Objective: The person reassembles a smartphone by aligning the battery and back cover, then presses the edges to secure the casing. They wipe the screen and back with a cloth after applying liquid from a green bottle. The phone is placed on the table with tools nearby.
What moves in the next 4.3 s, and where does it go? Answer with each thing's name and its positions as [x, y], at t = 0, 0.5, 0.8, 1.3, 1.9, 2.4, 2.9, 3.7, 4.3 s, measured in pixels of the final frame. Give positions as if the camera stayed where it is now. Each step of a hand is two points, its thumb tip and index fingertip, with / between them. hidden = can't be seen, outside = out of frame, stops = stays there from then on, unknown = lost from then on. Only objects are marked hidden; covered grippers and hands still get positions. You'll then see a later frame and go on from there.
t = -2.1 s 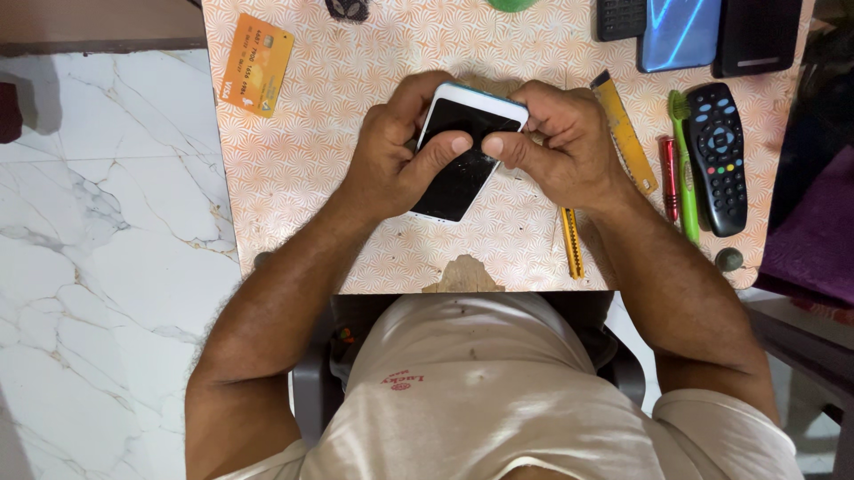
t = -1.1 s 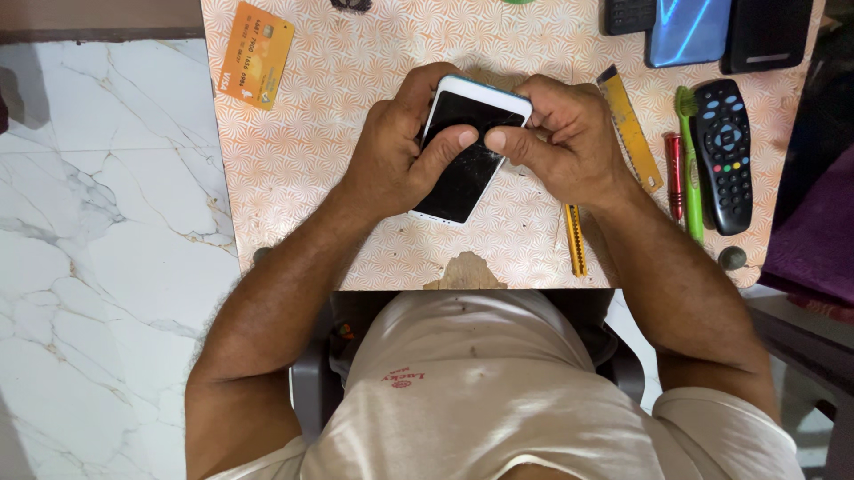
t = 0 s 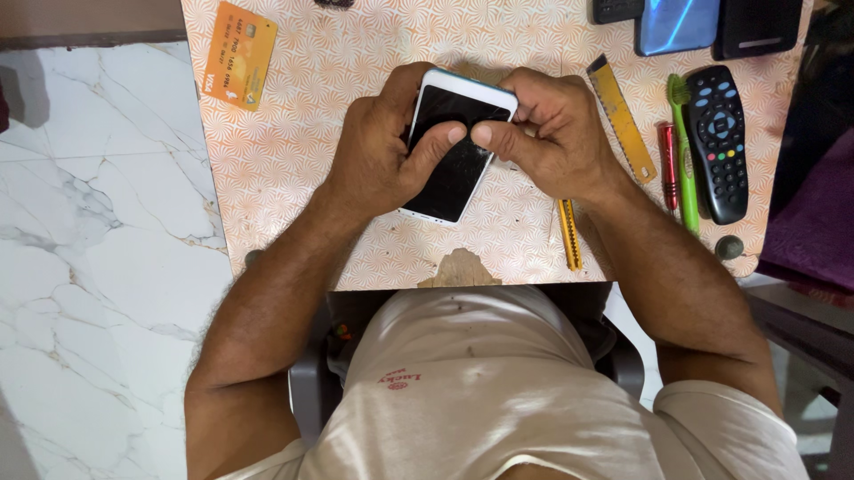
white-front blue smartphone: [454, 147] [453, 147] [450, 148] [452, 149] [451, 150] [449, 153] [450, 154] [455, 166] [490, 99]
left hand: [465, 130]/[444, 73] [465, 128]/[442, 72] [463, 128]/[440, 72] [465, 129]/[441, 73] [467, 130]/[439, 74] [467, 130]/[439, 76] [468, 130]/[442, 77] [459, 117]/[440, 133] [412, 110]/[441, 85]
right hand: [479, 130]/[494, 129] [476, 131]/[492, 128] [476, 132]/[490, 127] [474, 134]/[485, 125] [472, 137]/[483, 128] [471, 137]/[483, 130] [473, 135]/[483, 130] [499, 114]/[499, 125] [546, 82]/[543, 36]

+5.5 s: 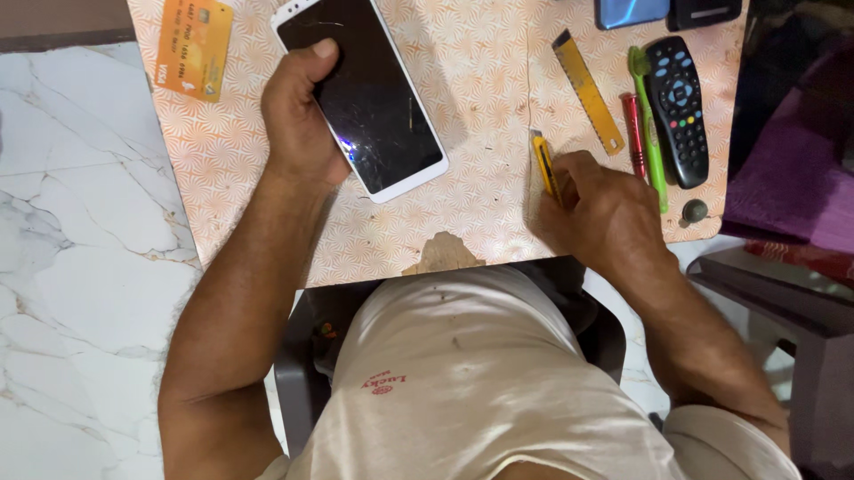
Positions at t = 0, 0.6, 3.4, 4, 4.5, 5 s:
white-front blue smartphone: [360, 91] [356, 103] hidden [346, 75] [340, 87] [362, 97]
yellow utility knife: [547, 173] [601, 137] [581, 157] stops
green spray bottle: outside outside outside outside [573, 25] [521, 228]
left hand: [325, 47]/[370, 32] [302, 38]/[344, 39] unknown
right hand: [545, 197]/[558, 169] [597, 158]/[614, 140] [328, 237]/[305, 216] outside [523, 101]/outside [570, 229]/[462, 189]

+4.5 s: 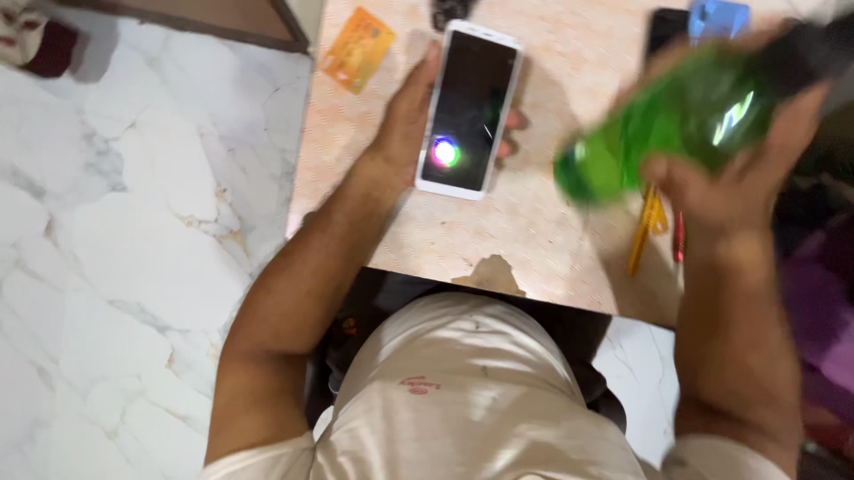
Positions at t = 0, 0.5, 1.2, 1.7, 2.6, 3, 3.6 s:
white-front blue smartphone: [468, 111] [487, 123] [488, 126] [488, 126] [482, 128] [485, 128] [472, 119]
green spray bottle: [681, 117] [612, 258] [584, 223] [585, 228] [667, 76] outside outside
left hand: [435, 42]/[514, 70] [455, 55]/[529, 88] [459, 60]/[530, 94] [462, 61]/[531, 95] [457, 65]/[526, 93] [456, 58]/[526, 82] [425, 49]/[504, 65]
right hand: [644, 154]/[712, 58] [663, 259]/[577, 207] [545, 230]/[593, 143] [551, 232]/[595, 163] [638, 86]/[734, 24] outside [488, 231]/[470, 135]

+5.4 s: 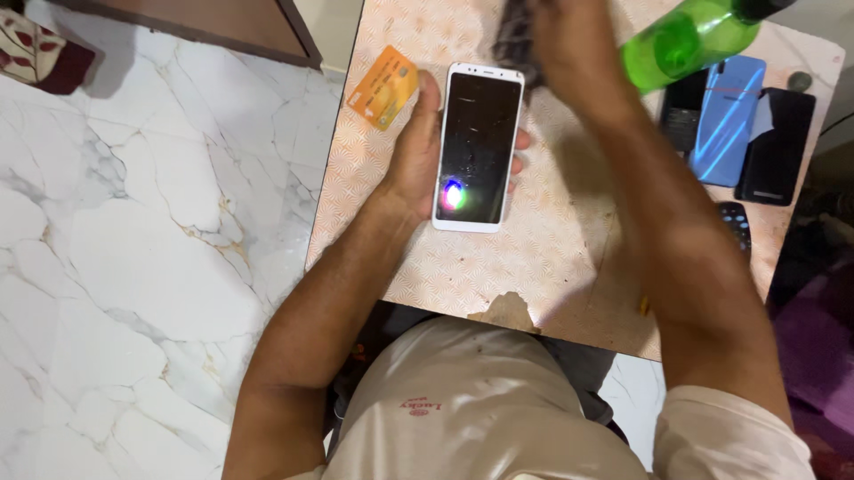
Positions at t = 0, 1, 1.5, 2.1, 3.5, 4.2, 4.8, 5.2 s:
white-front blue smartphone: [478, 148] [482, 148] [479, 159] [489, 165] [479, 161] [478, 142] [479, 157] [497, 170]
dark checkered cloth: [518, 40] [468, 178] [481, 154] [471, 166] [455, 204] [482, 229] [546, 235] [456, 190]
left hand: [415, 81]/[512, 101] [430, 84]/[514, 58] [444, 80]/[525, 62] [443, 86]/[540, 74] [410, 88]/[521, 61] [434, 73]/[520, 64] [427, 72]/[529, 72] [455, 111]/[542, 82]
right hand: outside [427, 241]/[477, 128] [438, 211]/[503, 85] [409, 258]/[469, 124] [413, 281]/[463, 155] [475, 248]/[488, 210] [546, 245]/[558, 218] [418, 264]/[478, 159]

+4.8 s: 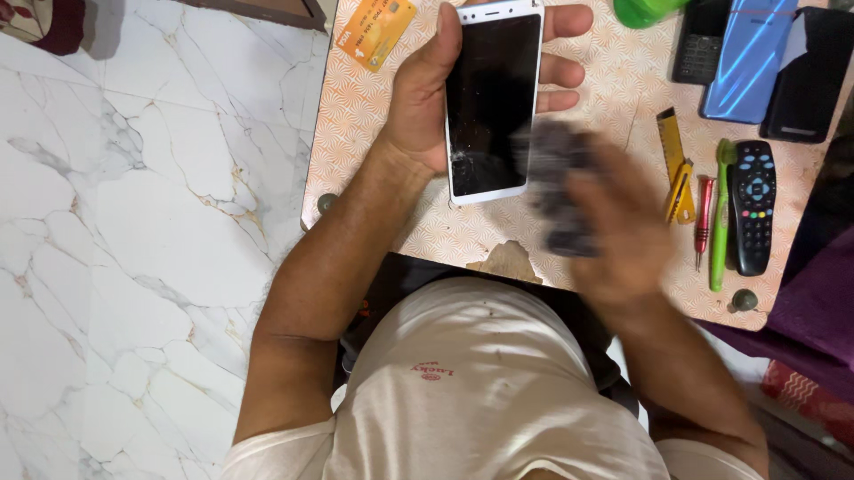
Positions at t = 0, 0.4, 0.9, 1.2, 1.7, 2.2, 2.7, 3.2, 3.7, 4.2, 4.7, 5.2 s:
white-front blue smartphone: [492, 103] [512, 118] [497, 114] [495, 107] [498, 117] [509, 121] [519, 132] [526, 115] [542, 93] [513, 96] [532, 126] [528, 127]
dark checkered cloth: [563, 184] [467, 142] [453, 148] [499, 108] [488, 172] [492, 183] [470, 168] [484, 144] [520, 187] [611, 205] [496, 123] [509, 130]
left hand: [432, 4]/[549, 2] [464, 49]/[564, 15] [411, 33]/[544, 10] [436, 28]/outside [436, 28]/[551, 13] [447, 31]/[562, 17] [455, 42]/[577, 34] [480, 24]/[575, 20] [472, 22]/outside [450, 17]/[542, 18] [463, 54]/[589, 37] [452, 50]/[580, 40]
right hand: [566, 199]/[578, 168] [430, 223]/[493, 108] [415, 238]/[483, 116] [439, 203]/[526, 90] [442, 259]/[500, 148] [448, 277]/[499, 171] [432, 259]/[484, 148] [441, 215]/[512, 106] [520, 173]/[525, 141] [591, 191]/[587, 172] [470, 213]/[515, 88] [475, 214]/[536, 104]

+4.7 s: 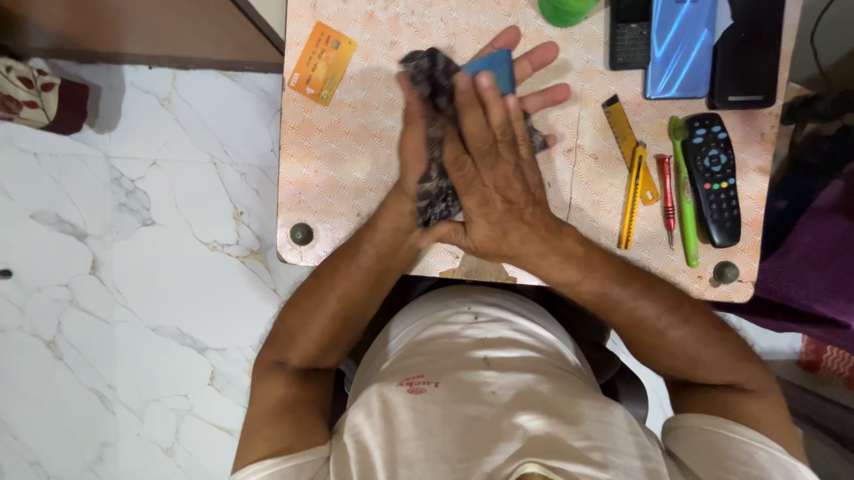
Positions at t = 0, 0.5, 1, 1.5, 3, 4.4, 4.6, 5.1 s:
white-front blue smartphone: [474, 131] [470, 132] [456, 129] [470, 142] [487, 160] [496, 181] [487, 173] [474, 162]
dark checkered cloth: [440, 133] [456, 137] [468, 180] [489, 190] [503, 190] [529, 197] [495, 183] [479, 133]
left hand: [391, 76]/[512, 37] [380, 73]/[504, 41] [377, 68]/[485, 31] [406, 91]/[515, 54] [440, 97]/[531, 85] [452, 99]/[540, 108] [431, 91]/[528, 94] [413, 84]/[512, 67]
right hand: [430, 222]/[453, 96] [436, 223]/[480, 108] [464, 226]/[476, 176] [495, 202]/[485, 138] [500, 198]/[496, 148] [513, 200]/[512, 175] [484, 198]/[490, 170] [425, 204]/[487, 100]

